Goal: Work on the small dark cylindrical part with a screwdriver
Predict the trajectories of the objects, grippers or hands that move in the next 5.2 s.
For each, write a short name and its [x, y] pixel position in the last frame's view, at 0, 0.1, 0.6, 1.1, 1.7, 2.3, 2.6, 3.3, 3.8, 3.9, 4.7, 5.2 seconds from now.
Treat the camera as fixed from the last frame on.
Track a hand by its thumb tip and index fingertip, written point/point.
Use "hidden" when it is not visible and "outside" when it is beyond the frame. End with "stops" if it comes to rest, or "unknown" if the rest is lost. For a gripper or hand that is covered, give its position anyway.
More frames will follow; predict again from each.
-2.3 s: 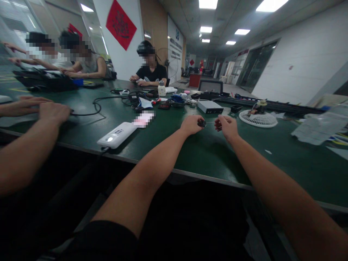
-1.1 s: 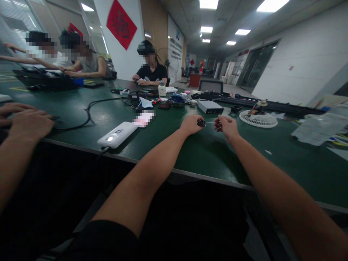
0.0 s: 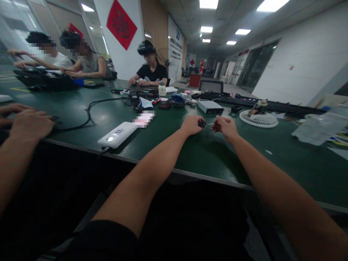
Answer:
small dark cylindrical part: [201, 123] [201, 123] [198, 117] [190, 111] [193, 113] [192, 115] [191, 116] [197, 123] [193, 120] [193, 120] [199, 123] [203, 126]
thin screwdriver: [216, 124] [217, 124] [221, 119] [220, 124] stops
small dark end cap: [205, 125] [212, 132] [212, 132] [214, 131] [214, 131] [214, 131] [214, 131] [214, 130] [215, 130] [215, 130] [213, 131] [212, 133]
left hand: [203, 129]/[204, 123] [203, 129]/[204, 124] [202, 119]/[200, 115] [196, 113]/[195, 111] [199, 116]/[197, 115] [197, 121]/[196, 117] [194, 123]/[194, 120] [194, 126]/[195, 123] [195, 125]/[194, 122] [195, 126]/[193, 122] [195, 127]/[196, 122] [195, 126]/[198, 125]
right hand: [215, 114]/[215, 123] [215, 114]/[215, 123] [220, 112]/[218, 119] [213, 123]/[215, 126] [213, 123]/[214, 126] [213, 124]/[213, 126] [213, 123]/[213, 126] [213, 124]/[213, 126] [215, 124]/[215, 127] [215, 124]/[214, 127] [213, 131]/[214, 128] [211, 134]/[214, 129]

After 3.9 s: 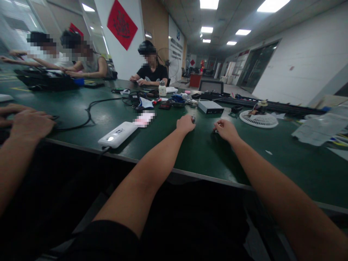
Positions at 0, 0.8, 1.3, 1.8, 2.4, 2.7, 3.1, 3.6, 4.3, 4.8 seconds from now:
small dark cylindrical part: [193, 120] [200, 123] [203, 126] [202, 128] [203, 129] [203, 128] [204, 122] [204, 121] [206, 125] [206, 127]
thin screwdriver: [220, 124] [220, 125] [220, 126] [220, 125] [221, 125] [222, 123] [224, 120] [225, 115] [223, 117] [221, 120]
small dark end cap: [215, 130] [213, 131] [212, 133] [214, 131] [214, 130] [214, 128] [214, 124] [211, 122] [211, 126] [210, 129]
left hand: [195, 126]/[194, 122] [196, 127]/[197, 122] [195, 126]/[198, 125] [198, 128]/[200, 126] [198, 128]/[200, 127] [197, 127]/[201, 126] [199, 124]/[201, 122] [199, 123]/[202, 119] [200, 125]/[204, 123] [201, 127]/[205, 125]
right hand: [215, 124]/[215, 127] [213, 132]/[214, 128] [211, 134]/[214, 129] [216, 130]/[215, 127] [215, 130]/[218, 124] [215, 129]/[219, 123] [214, 126]/[220, 122] [211, 122]/[221, 119] [211, 125]/[219, 121] [209, 128]/[217, 124]

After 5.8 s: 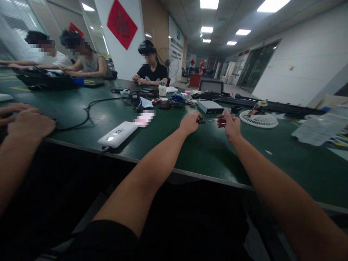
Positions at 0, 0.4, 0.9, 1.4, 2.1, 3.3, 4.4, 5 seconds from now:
small dark end cap: [205, 121] [206, 123] [206, 122] [207, 124] [206, 124] [206, 124] [205, 123] [207, 131]
right hand: [226, 108]/[218, 118] [220, 111]/[217, 120] [221, 110]/[217, 119] [218, 112]/[215, 121] [220, 111]/[217, 120] [218, 113]/[216, 120] stops

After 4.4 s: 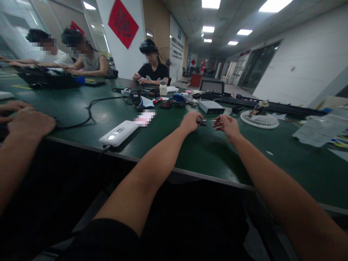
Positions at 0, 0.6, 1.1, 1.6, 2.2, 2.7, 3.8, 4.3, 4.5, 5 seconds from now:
small dark cylindrical part: [202, 123] [201, 121] [197, 114] [196, 112] [202, 118] [204, 123] [206, 125] [202, 122] stops
small dark end cap: [206, 123] [207, 131] [207, 131] [209, 129] [211, 126] [209, 124] hidden [206, 123] stops
left hand: [197, 125]/[203, 120] [197, 124]/[202, 121] [195, 118]/[196, 109] [197, 115]/[194, 108] [201, 122]/[204, 117] [202, 126]/[206, 123] [203, 127]/[208, 124] [199, 124]/[204, 118] stops
right hand: [219, 113]/[217, 120] [217, 113]/[214, 120] [209, 133]/[209, 129] unknown

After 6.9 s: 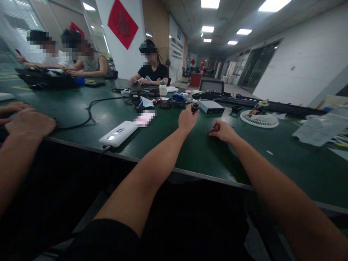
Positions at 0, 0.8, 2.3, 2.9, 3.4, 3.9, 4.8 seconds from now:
small dark cylindrical part: [195, 109] [194, 109] [193, 107] [196, 112] [202, 119] [205, 124] [206, 124]
thin screwdriver: [217, 127] [218, 125] [219, 125] [221, 123] [225, 117] stops
small dark end cap: [210, 135] [211, 132] [211, 131] [212, 129] [211, 124] stops
left hand: [197, 111]/[195, 106] [202, 109]/[198, 117] [199, 108]/[199, 113] [199, 113]/[197, 116] [199, 121]/[201, 119] [201, 125]/[205, 125] [202, 125]/[203, 126]
right hand: [209, 136]/[213, 128] [213, 134]/[214, 127] [211, 133]/[215, 126] [211, 131]/[217, 125] [210, 123]/[219, 120] [209, 125]/[219, 121] [211, 123]/[219, 121]

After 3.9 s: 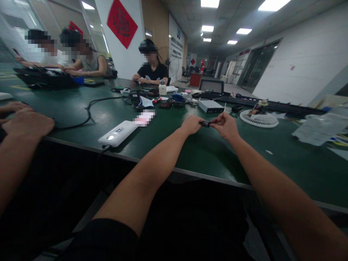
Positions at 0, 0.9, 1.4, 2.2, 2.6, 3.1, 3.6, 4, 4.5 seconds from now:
thin screwdriver: [224, 116] [225, 116] [225, 116] [224, 116] [222, 118] [219, 122] stops
right hand: [209, 125]/[218, 120] [211, 123]/[219, 121] [211, 123]/[218, 121] [212, 123]/[218, 121] [209, 126]/[216, 122] [210, 123]/[214, 121] [229, 107]/[219, 118] [226, 108]/[218, 119] [226, 108]/[218, 119]

